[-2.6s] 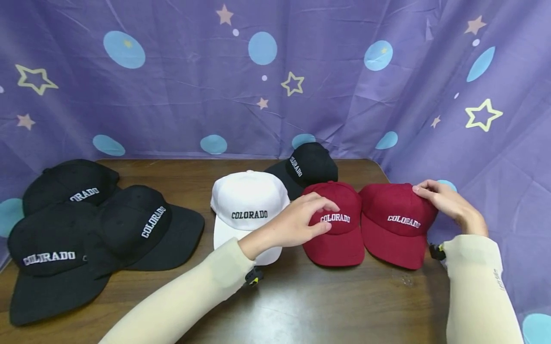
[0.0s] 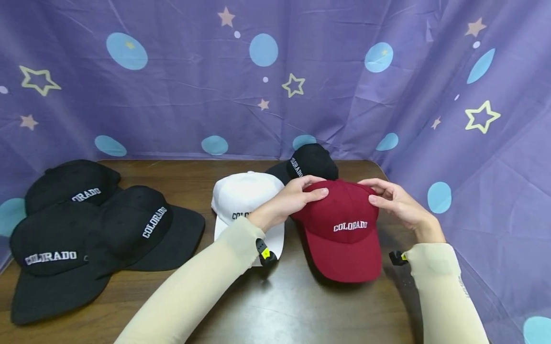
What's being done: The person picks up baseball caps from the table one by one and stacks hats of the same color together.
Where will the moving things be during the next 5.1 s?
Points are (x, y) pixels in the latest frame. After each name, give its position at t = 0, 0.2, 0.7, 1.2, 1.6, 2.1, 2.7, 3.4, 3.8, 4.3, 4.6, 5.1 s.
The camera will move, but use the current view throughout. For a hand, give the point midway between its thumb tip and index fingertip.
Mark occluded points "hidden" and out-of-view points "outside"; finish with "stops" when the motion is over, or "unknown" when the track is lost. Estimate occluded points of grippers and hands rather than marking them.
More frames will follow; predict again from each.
left hand: (321, 187) (321, 190) (318, 197) (320, 199) (321, 198) (321, 199) (319, 198) (302, 180) (227, 164) (160, 180) (121, 189) (104, 201)
right hand: (356, 193) (354, 195) (351, 200) (355, 201) (357, 203) (360, 203) (364, 200) (361, 190) (335, 184) (275, 194) (245, 209) (230, 221)

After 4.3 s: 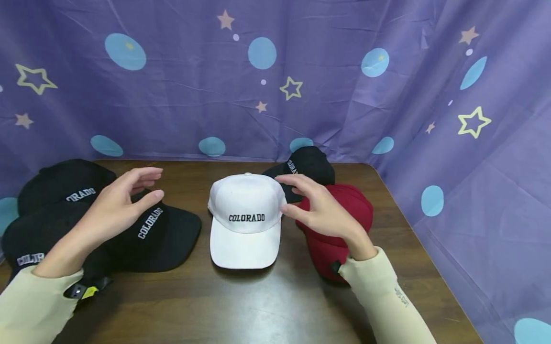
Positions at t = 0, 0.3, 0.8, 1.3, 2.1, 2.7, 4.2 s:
left hand: (157, 180) (117, 189) (99, 202) (99, 218) (132, 198) (147, 191) (133, 182)
right hand: (272, 195) (242, 211) (227, 223) (226, 225) (192, 218) (179, 204) (178, 210)

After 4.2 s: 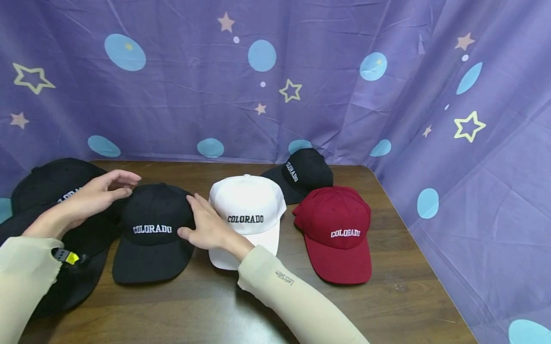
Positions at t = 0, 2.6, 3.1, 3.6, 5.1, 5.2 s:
black Colorado cap: (153, 231) (163, 196) stops
black Colorado cap: (72, 278) hidden hidden (96, 268) (147, 260) (145, 256)
right hand: (177, 211) (205, 223) (196, 222) (171, 226) (170, 222) (169, 215)

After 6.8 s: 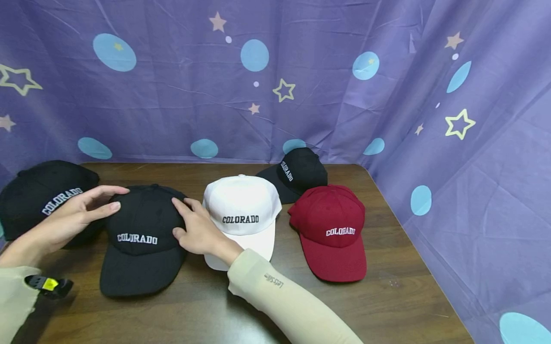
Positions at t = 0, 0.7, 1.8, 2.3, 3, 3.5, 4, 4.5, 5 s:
black Colorado cap: (144, 240) (146, 238) (162, 256) stops
black Colorado cap: (296, 173) (296, 173) (296, 173) (296, 172) (301, 166) (307, 149) (273, 202) (246, 250) (227, 270)
left hand: (117, 197) (116, 197) (173, 208) (201, 219) (197, 219) (184, 202) (183, 184) (196, 198) (178, 239)
right hand: (167, 213) (169, 215) (314, 156) (314, 169) (313, 156) (318, 127) (286, 164) (253, 208) (243, 222)

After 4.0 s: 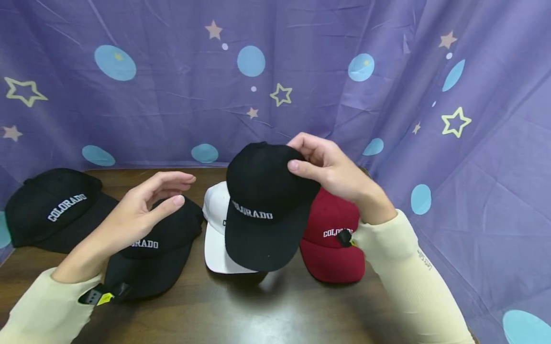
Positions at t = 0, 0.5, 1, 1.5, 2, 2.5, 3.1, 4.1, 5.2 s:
black Colorado cap: (267, 203) (242, 251) (225, 271) (188, 257) (147, 237) (140, 240) (143, 245) (144, 248) (146, 240)
left hand: (181, 188) (194, 202) (177, 241) (143, 216) (105, 187) (107, 196) (114, 204) stops
right hand: (280, 165) (248, 209) (240, 224) (215, 214) (172, 197) (164, 208) (166, 215) (164, 218) (166, 212)

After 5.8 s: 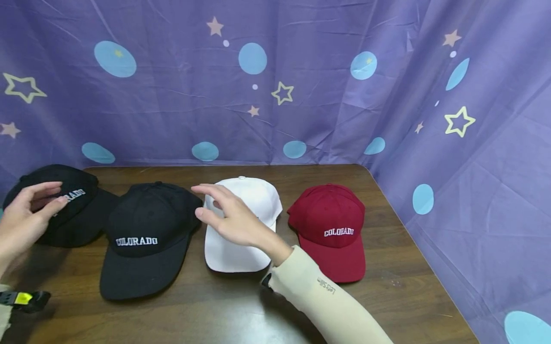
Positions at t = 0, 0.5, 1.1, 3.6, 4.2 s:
black Colorado cap: (64, 206) (59, 205) (62, 204) (95, 276) (135, 281)
left hand: (57, 189) (12, 198) (14, 207) (61, 235) (102, 245)
right hand: (188, 200) (222, 201) (230, 208) (181, 213) (179, 240)

